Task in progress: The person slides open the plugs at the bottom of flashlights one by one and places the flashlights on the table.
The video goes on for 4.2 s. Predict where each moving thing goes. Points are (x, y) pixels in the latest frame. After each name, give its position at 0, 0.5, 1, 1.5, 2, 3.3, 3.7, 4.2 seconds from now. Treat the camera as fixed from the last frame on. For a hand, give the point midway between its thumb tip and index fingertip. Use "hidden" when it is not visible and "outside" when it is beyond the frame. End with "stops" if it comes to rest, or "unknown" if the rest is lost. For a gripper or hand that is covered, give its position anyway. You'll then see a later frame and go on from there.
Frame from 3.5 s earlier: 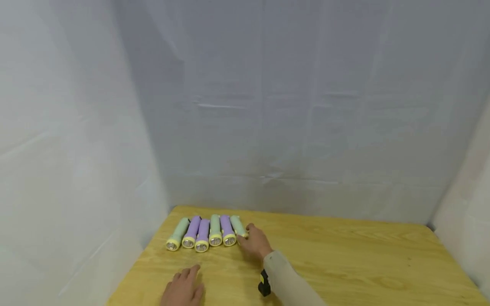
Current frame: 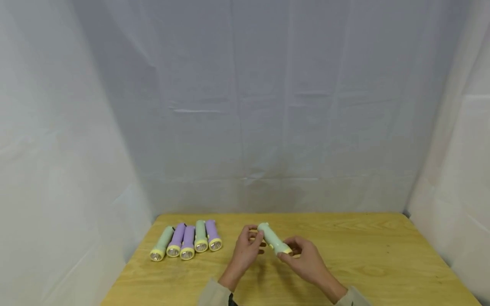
pale green flashlight: (273, 239) (272, 241) (271, 242) (272, 242) (271, 243) (271, 247) (272, 248) (277, 251)
left hand: (254, 226) (255, 226) (254, 226) (256, 226) (256, 227) (259, 229) (260, 229) (265, 232)
right hand: (271, 245) (268, 248) (266, 248) (268, 250) (267, 252) (267, 256) (265, 257) (269, 259)

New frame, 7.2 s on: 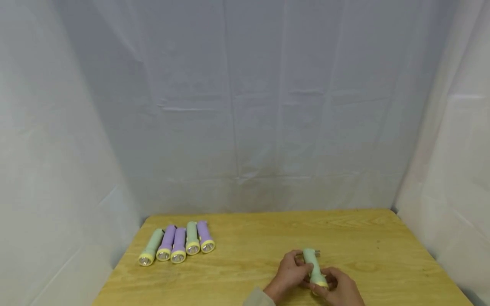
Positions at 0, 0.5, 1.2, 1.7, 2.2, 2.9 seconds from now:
left hand: (300, 254) (303, 254) (305, 254) (306, 255) (306, 255) (289, 243)
right hand: (305, 274) (308, 274) (308, 274) (309, 273) (311, 274) (310, 250)

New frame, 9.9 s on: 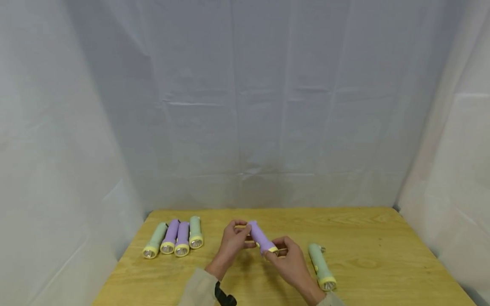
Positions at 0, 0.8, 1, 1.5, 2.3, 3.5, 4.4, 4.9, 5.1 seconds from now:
purple flashlight: (261, 238) (263, 241) (263, 241) (263, 242) (263, 243) (265, 244) (270, 247) (273, 248) (276, 248)
left hand: (243, 222) (246, 224) (246, 224) (248, 224) (248, 224) (250, 224) (256, 225) (259, 227) (261, 229)
right hand: (260, 244) (258, 247) (258, 248) (258, 249) (257, 251) (258, 253) (264, 255) (266, 256) (268, 257)

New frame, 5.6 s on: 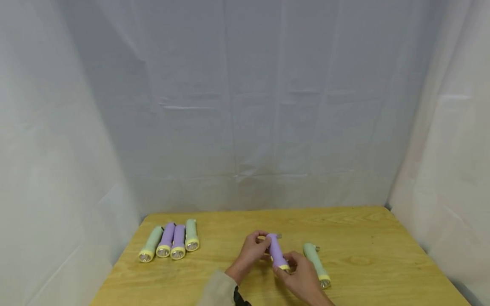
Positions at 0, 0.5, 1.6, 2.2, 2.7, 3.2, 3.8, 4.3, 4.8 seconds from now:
purple flashlight: (277, 252) (283, 259) (290, 262) (290, 264) (290, 263) (291, 264) stops
left hand: (263, 234) (270, 240) (278, 244) (279, 244) (280, 244) (280, 244) (280, 244) (279, 244) (270, 239)
right hand: (269, 260) (276, 266) (282, 269) (282, 270) (283, 270) (283, 272) (283, 272) (288, 265) (289, 248)

